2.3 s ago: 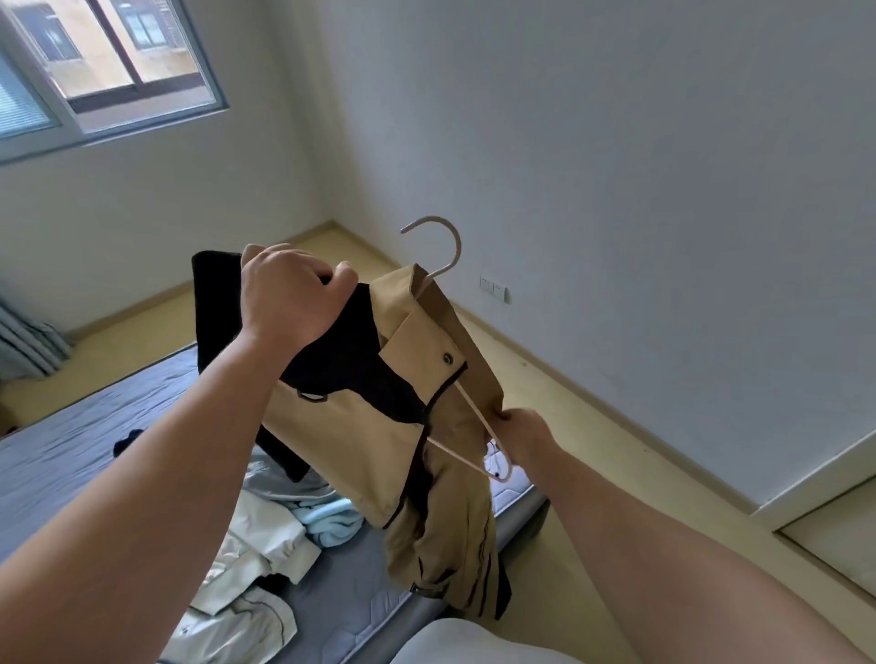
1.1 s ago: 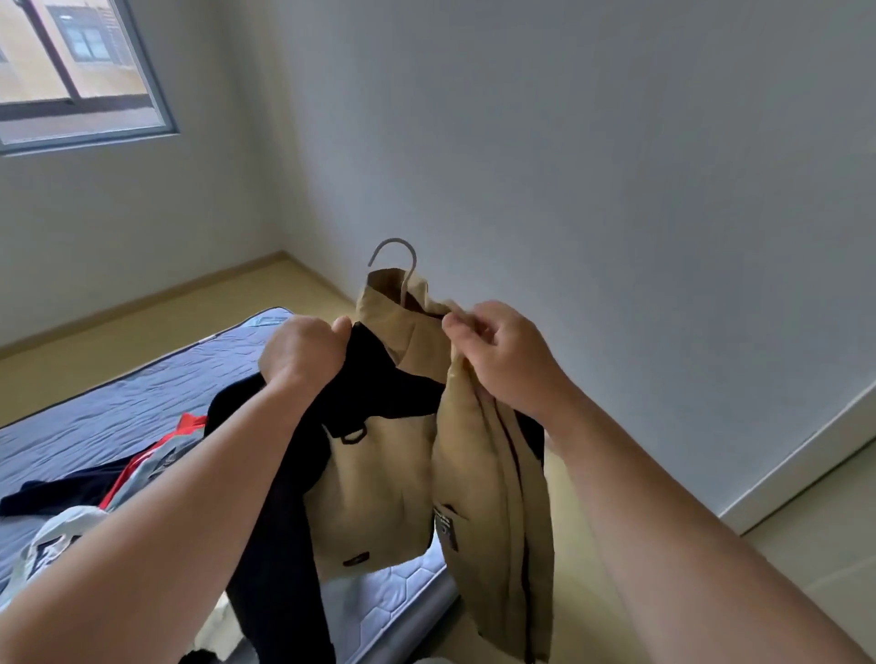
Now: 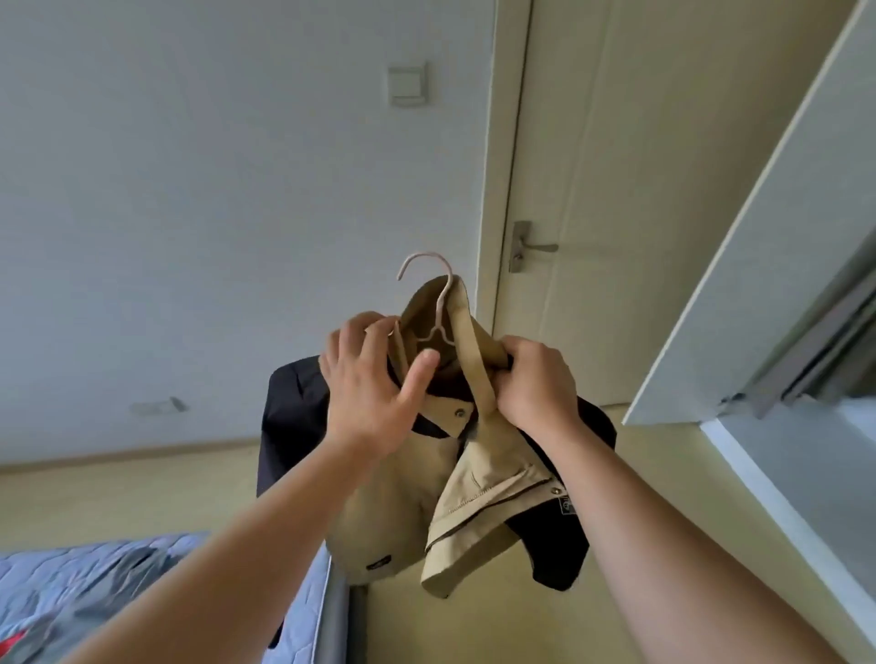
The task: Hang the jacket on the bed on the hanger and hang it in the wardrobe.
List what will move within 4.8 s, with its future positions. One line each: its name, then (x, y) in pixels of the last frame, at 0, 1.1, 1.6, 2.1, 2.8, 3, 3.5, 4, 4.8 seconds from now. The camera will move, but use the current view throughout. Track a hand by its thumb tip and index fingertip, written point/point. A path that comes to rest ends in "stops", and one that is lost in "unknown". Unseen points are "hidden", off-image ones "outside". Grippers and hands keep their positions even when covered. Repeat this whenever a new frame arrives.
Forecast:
tan and black jacket: (431, 459) outside outside outside outside outside outside outside outside
pale pink hanger: (438, 333) outside outside outside hidden hidden hidden hidden outside
left hand: (427, 344)/(402, 328) outside outside outside outside outside outside outside outside
right hand: (506, 370)/(496, 376) outside outside outside outside outside outside outside outside

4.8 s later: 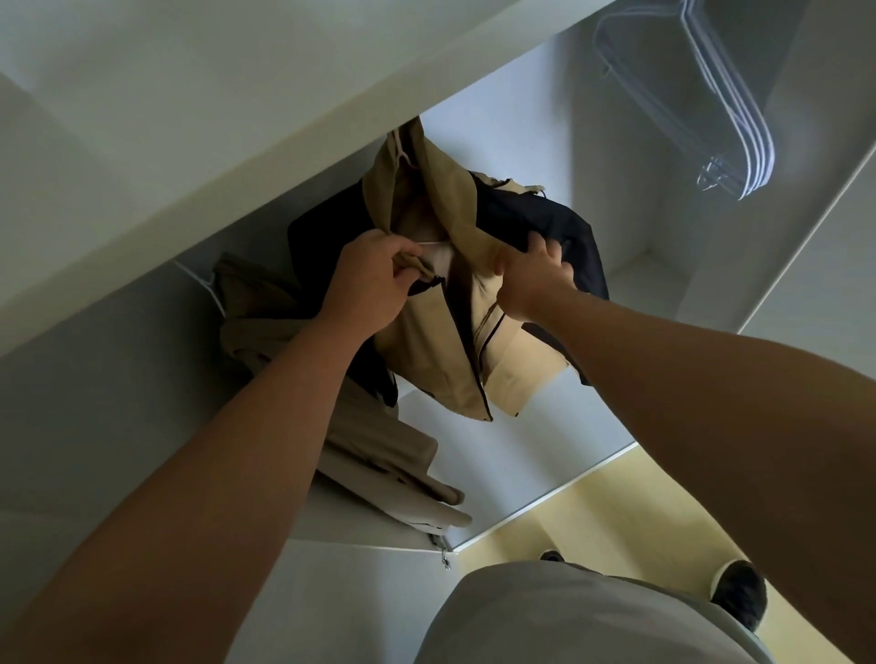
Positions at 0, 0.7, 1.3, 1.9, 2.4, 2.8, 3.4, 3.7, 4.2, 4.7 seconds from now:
tan and black jacket: (458, 294) (461, 300) (471, 339) (442, 309) (456, 320) (456, 329) (451, 336) (451, 338) (448, 333) (459, 300)
left hand: (414, 271)/(420, 252) (427, 255)/(416, 256) (422, 257)/(423, 256) (422, 256)/(423, 253) (415, 245)/(424, 250) (426, 269)/(431, 254) (420, 266)/(424, 257) (408, 255)/(415, 252) (409, 255)/(415, 252) (401, 250)/(406, 253)
right hand: (514, 303)/(499, 266) (479, 336)/(473, 314) (465, 316)/(435, 298) (443, 344)/(446, 330) (433, 255)/(446, 255) (439, 257)/(460, 260) (426, 259)/(443, 258) (419, 256)/(431, 255) (416, 255)/(429, 253) (496, 238)/(484, 207)

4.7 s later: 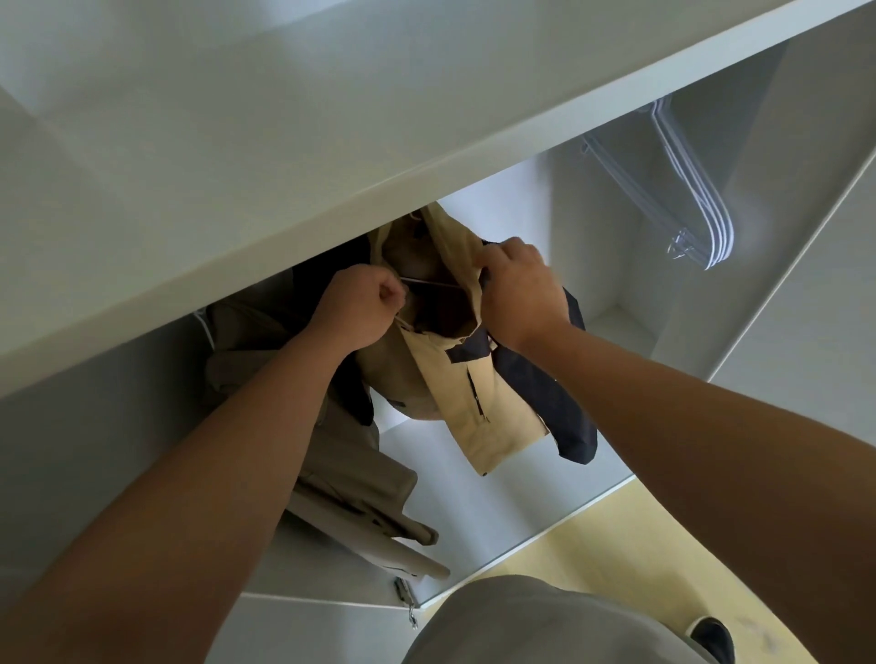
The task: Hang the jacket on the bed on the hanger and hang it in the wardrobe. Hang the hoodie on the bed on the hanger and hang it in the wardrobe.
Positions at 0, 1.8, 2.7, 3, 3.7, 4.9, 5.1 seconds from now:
tan and black jacket: (458, 349) (487, 347) (440, 407) (411, 428) (609, 386) hidden hidden
left hand: (398, 295)/(403, 298) (377, 251)/(382, 246) (401, 279)/(367, 238) (372, 294)/(341, 244) outside unknown
right hand: (490, 290)/(480, 261) (539, 353)/(538, 322) (439, 380)/(434, 365) (404, 398)/(411, 385) outside unknown

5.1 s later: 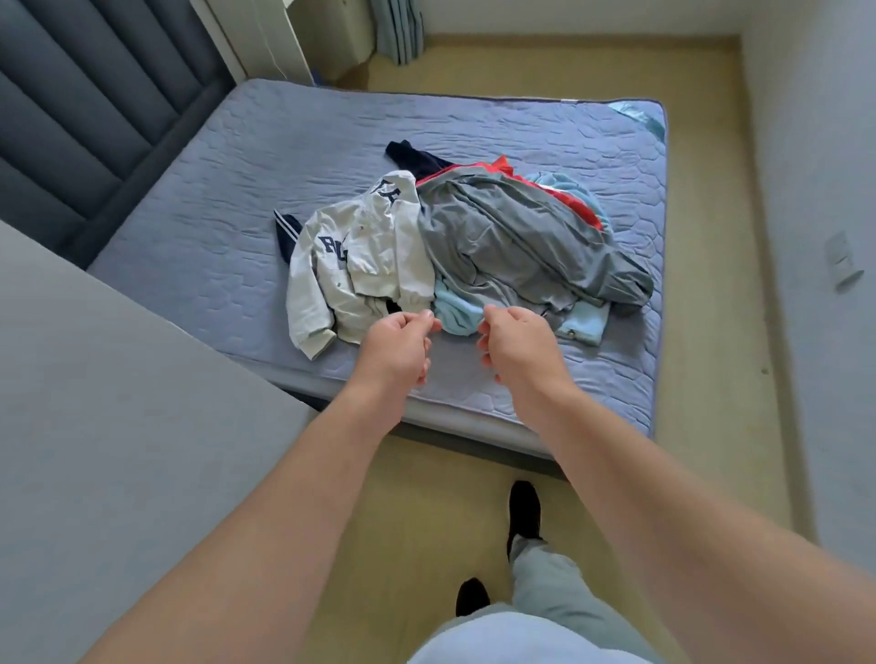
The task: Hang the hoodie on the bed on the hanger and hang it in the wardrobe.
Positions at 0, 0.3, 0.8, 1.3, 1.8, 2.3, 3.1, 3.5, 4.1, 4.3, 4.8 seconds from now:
cream jacket with RUN lettering: (363, 263) (363, 263) (363, 263) (371, 270) (361, 238) (362, 246) (405, 276) (417, 263) (432, 298) (462, 299) (497, 347)
left hand: (426, 313)/(439, 329) (408, 259)/(420, 271) (329, 284)/(333, 288) (327, 326)/(320, 327) (319, 250)/(339, 233) (328, 248)/(350, 244) (374, 198)/(382, 190) (379, 142)/(416, 151) (414, 170)/(404, 150) (454, 160)/(442, 155) (586, 198)/(563, 227)
right hand: (486, 313)/(482, 328) (456, 249)/(452, 258) (373, 246)/(368, 253) (370, 278)/(369, 294) (357, 231)/(359, 246) (358, 224)/(357, 212) (413, 253)/(404, 238) (433, 203)/(486, 161) (450, 199)/(448, 192) (487, 186)/(480, 183) (532, 228)/(532, 212)

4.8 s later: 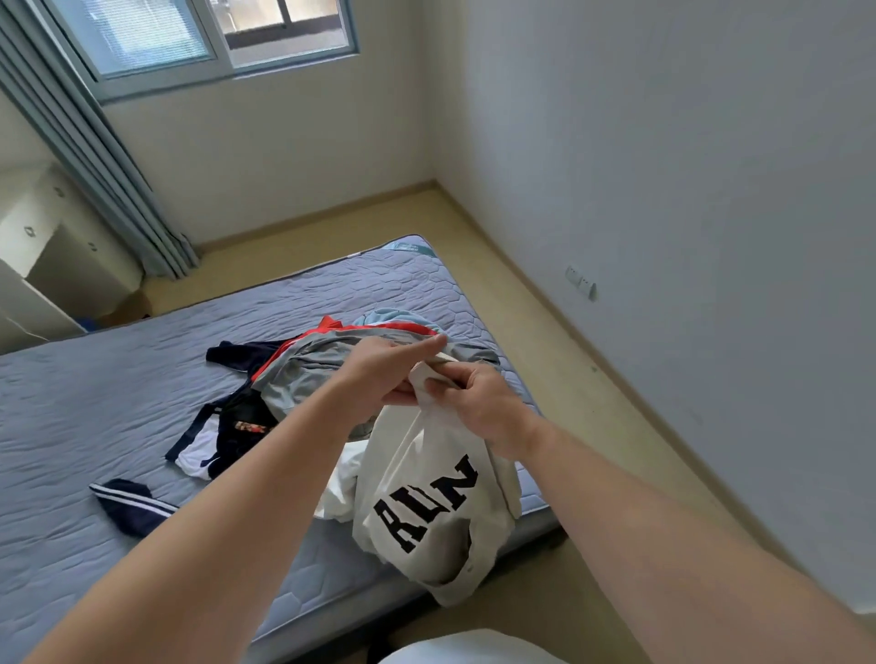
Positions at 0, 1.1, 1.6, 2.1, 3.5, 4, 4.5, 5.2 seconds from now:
cream jacket with RUN lettering: (431, 479) (600, 441) outside hidden hidden hidden hidden hidden
left hand: (448, 343)/(441, 367) (648, 341)/(686, 322) outside unknown
right hand: (423, 380)/(413, 368) (706, 404)/(714, 420) outside unknown

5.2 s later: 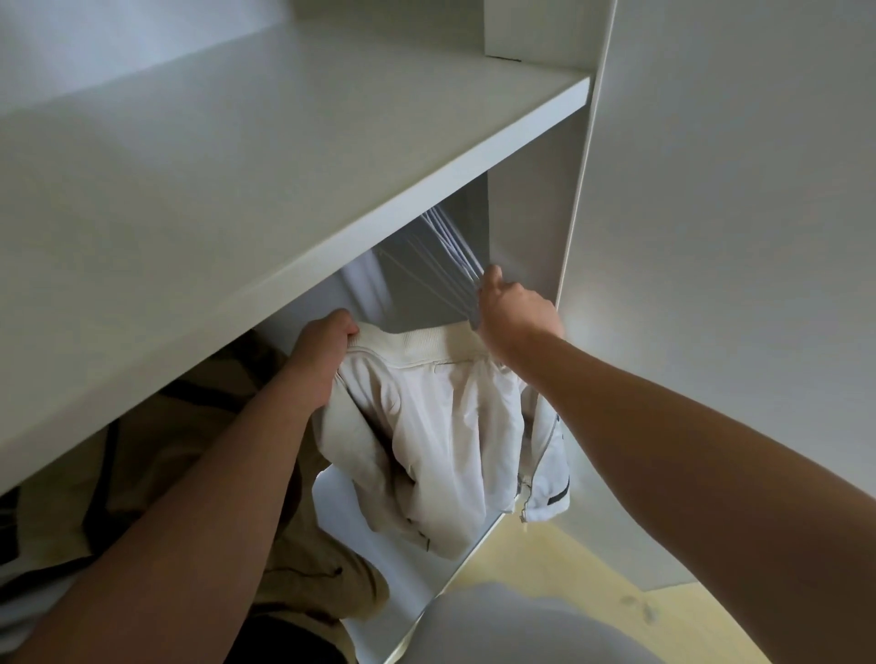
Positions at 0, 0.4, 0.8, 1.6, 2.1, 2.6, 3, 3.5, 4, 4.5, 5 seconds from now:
cream jacket with RUN lettering: (438, 424) (443, 429) (446, 447) (495, 507) (483, 508) (479, 516) (462, 477) (473, 456) (476, 466) (461, 458) (439, 461)
white wire hanger: (435, 260) (428, 270) (396, 278) (405, 321) (453, 328) (450, 325) (413, 336) (468, 392) (547, 406) (520, 428) (497, 422)
left hand: (352, 324)/(348, 338) (347, 325)/(348, 340) (373, 341)/(363, 341) (375, 332)/(390, 348) (408, 425)/(397, 407) (393, 472)/(402, 478) (351, 400)/(380, 374) (409, 354)/(410, 381) (353, 389)/(357, 375) (333, 376)/(335, 389) (358, 395)/(356, 380)
right hand: (492, 308)/(495, 292) (477, 292)/(482, 297) (479, 316)/(495, 326) (501, 415)/(517, 434) (509, 404)/(517, 418) (487, 413)/(486, 415) (516, 422)/(519, 426) (502, 391)/(505, 406) (539, 352)/(556, 384) (498, 380)/(540, 412) (460, 380)/(512, 401)

